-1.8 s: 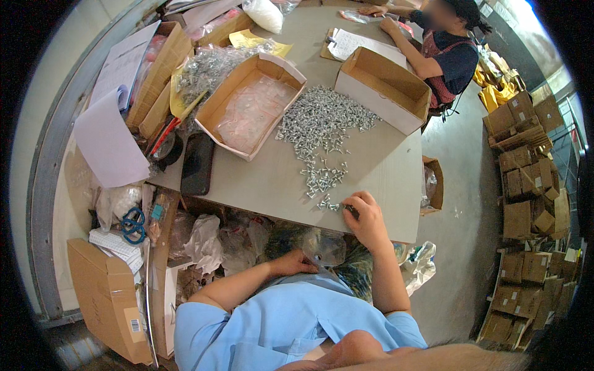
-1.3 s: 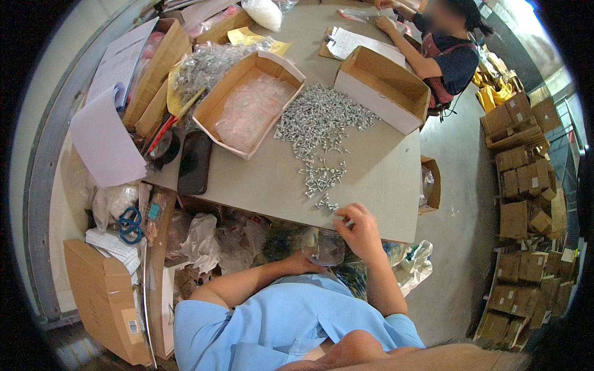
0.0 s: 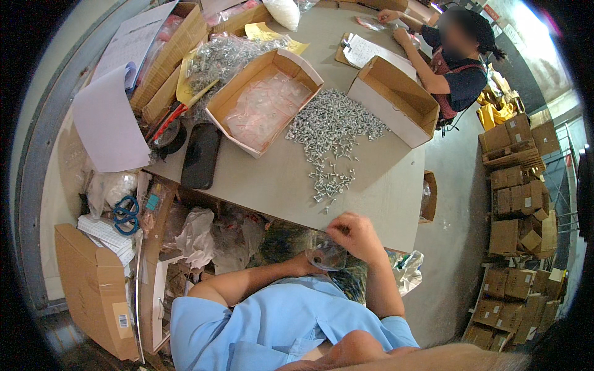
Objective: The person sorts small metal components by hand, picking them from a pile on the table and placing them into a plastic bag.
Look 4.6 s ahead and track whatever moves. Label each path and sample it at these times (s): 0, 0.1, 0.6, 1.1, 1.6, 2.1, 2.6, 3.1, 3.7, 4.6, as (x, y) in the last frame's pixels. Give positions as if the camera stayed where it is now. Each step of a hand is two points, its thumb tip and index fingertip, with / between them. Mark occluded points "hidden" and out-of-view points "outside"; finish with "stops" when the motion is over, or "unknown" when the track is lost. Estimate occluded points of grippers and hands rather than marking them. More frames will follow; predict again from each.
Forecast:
bunch of small silver screws: (334, 230) (334, 226) (334, 206) (336, 211) (343, 203) (349, 194) (351, 206) (347, 207) hidden hidden
left hand: (325, 273)/(324, 264) (325, 274)/(326, 264) (325, 276)/(326, 263) (326, 275)/(326, 264) (326, 276)/(328, 263) (326, 272)/(325, 265) (324, 274)/(323, 264) (326, 274)/(324, 264) (307, 270)/(311, 259) (338, 242)/(340, 232)
right hand: (334, 230)/(335, 217) (334, 219)/(339, 202) (330, 209)/(337, 194) (332, 209)/(336, 204) (341, 214)/(342, 203) (345, 199)/(349, 186) (346, 205)/(351, 198) (342, 210)/(344, 205) (426, 217)/(431, 213) (349, 247)/(355, 241)

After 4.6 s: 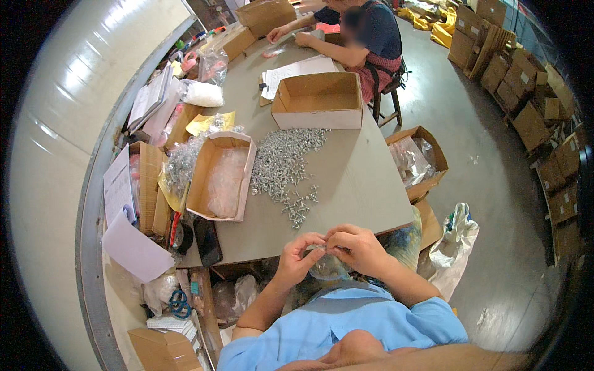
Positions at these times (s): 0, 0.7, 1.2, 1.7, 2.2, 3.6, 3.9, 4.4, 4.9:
small clear zip bag: hidden hidden hidden hidden (223, 184) (218, 185) (263, 235) (311, 285) hidden
bunch of small silver screws: hidden hidden hidden hidden (312, 186) (317, 215) (332, 218) (334, 217) (342, 240)
left hand: (323, 252)/(324, 243) (307, 238)/(306, 240) (221, 177)/(218, 170) (222, 186)/(215, 179) (221, 182)/(214, 178) (216, 181)/(214, 179) (261, 230)/(259, 234) (313, 286)/(313, 284) (354, 284)/(352, 274)
right hand: (331, 253)/(331, 245) (337, 251)/(338, 246) (353, 227)/(349, 221) (321, 235)/(310, 218) (304, 220)/(303, 194) (321, 238)/(317, 213) (347, 227)/(335, 203) (339, 222)/(334, 209) (340, 241)/(336, 234)

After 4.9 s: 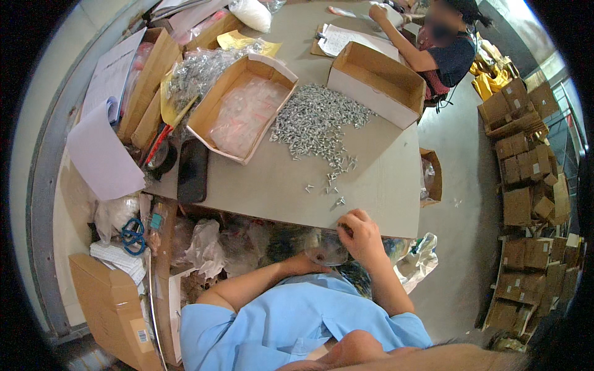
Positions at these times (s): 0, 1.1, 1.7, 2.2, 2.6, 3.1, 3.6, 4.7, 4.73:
bunch of small silver screws: (345, 227) (318, 188) (342, 176) (343, 196) (337, 200) (339, 228) (332, 206) hidden hidden
left hand: (330, 272)/(328, 260) (334, 270)/(335, 259) (335, 270)/(334, 260) (334, 270)/(332, 260) (332, 271)/(331, 259) (332, 270)/(330, 260) (332, 270)/(331, 257) (302, 268)/(311, 240) (303, 263)/(310, 237)
right hand: (343, 228)/(342, 219) (310, 191)/(317, 179) (349, 183)/(347, 171) (346, 204)/(347, 186) (340, 206)/(336, 188) (335, 226)/(333, 220) (324, 209)/(328, 203) (305, 266)/(303, 257) (307, 264)/(308, 255)

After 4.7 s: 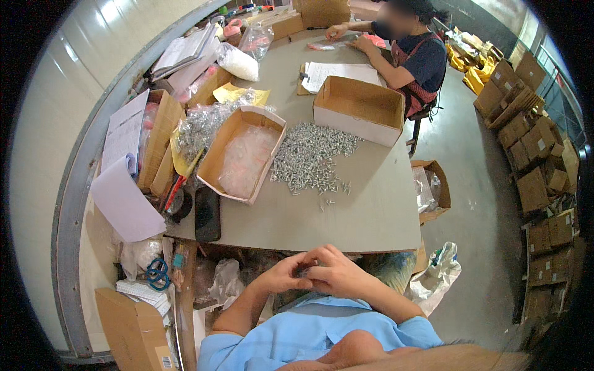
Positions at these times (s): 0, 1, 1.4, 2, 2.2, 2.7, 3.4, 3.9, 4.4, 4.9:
small clear zip bag: hidden hidden hidden (257, 183) (287, 251) (313, 282) hidden hidden hidden hidden
bunch of small silver screws: hidden hidden hidden (348, 187) (326, 196) (335, 222) (336, 230) (341, 233) (345, 234) (337, 228)
left hand: (311, 286)/(317, 261) (232, 137)/(233, 135) (257, 151)/(255, 150) (257, 183)/(260, 183) (289, 241)/(289, 242) (313, 286)/(313, 282) (345, 295)/(345, 282) stops
right hand: (314, 285)/(314, 277) (348, 242)/(352, 239) (350, 242)/(353, 239) (358, 193)/(349, 176) (337, 207)/(322, 189) (360, 243)/(347, 224) (361, 243)/(347, 229) (352, 243)/(351, 223) (353, 243)/(355, 233) (347, 232)/(343, 220)

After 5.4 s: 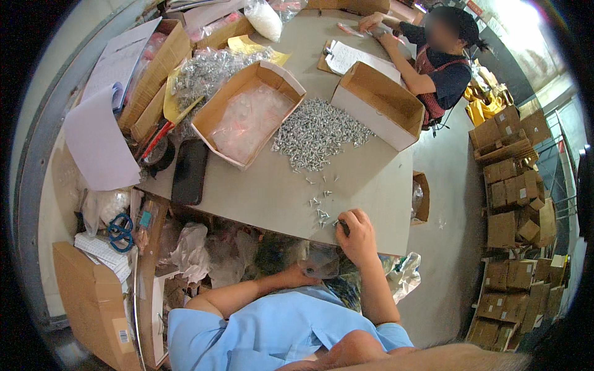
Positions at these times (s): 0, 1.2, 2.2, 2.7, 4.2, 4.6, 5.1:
bunch of small silver screws: (331, 221) (326, 222) (324, 211) (330, 196) (335, 198) stops
right hand: (341, 226)/(342, 219) (327, 233)/(331, 226) (320, 213)/(325, 208) (331, 197)/(333, 191) (335, 200)/(340, 196) (351, 205)/(354, 201) (335, 204)/(341, 197)

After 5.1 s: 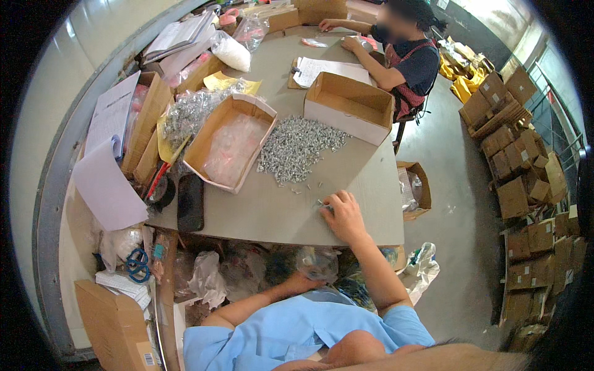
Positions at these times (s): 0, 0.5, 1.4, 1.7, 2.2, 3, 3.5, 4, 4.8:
small clear zip bag: hidden hidden (307, 260) (314, 266) (291, 238) hidden hidden hidden hidden
small clear zip bag: hidden hidden hidden hidden hidden hidden (232, 176) (280, 269) hidden
bunch of small silver screws: hidden hidden hidden hidden hidden hidden (285, 166) (309, 201) (321, 216)
left hand: (327, 284)/(320, 272) (322, 285)/(318, 271) (319, 267)/(316, 247) (316, 258)/(315, 253) (283, 229)/(282, 231) (229, 144)/(224, 142) (235, 173)/(237, 172) (281, 267)/(284, 266) (320, 286)/(321, 278)
right hand: (326, 209)/(329, 202) (421, 209)/(421, 207) (318, 265)/(319, 259) (325, 262)/(327, 255) (328, 257)/(331, 253) (337, 236)/(337, 233) (280, 186)/(281, 162) (317, 239)/(326, 205) (329, 232)/(332, 211)

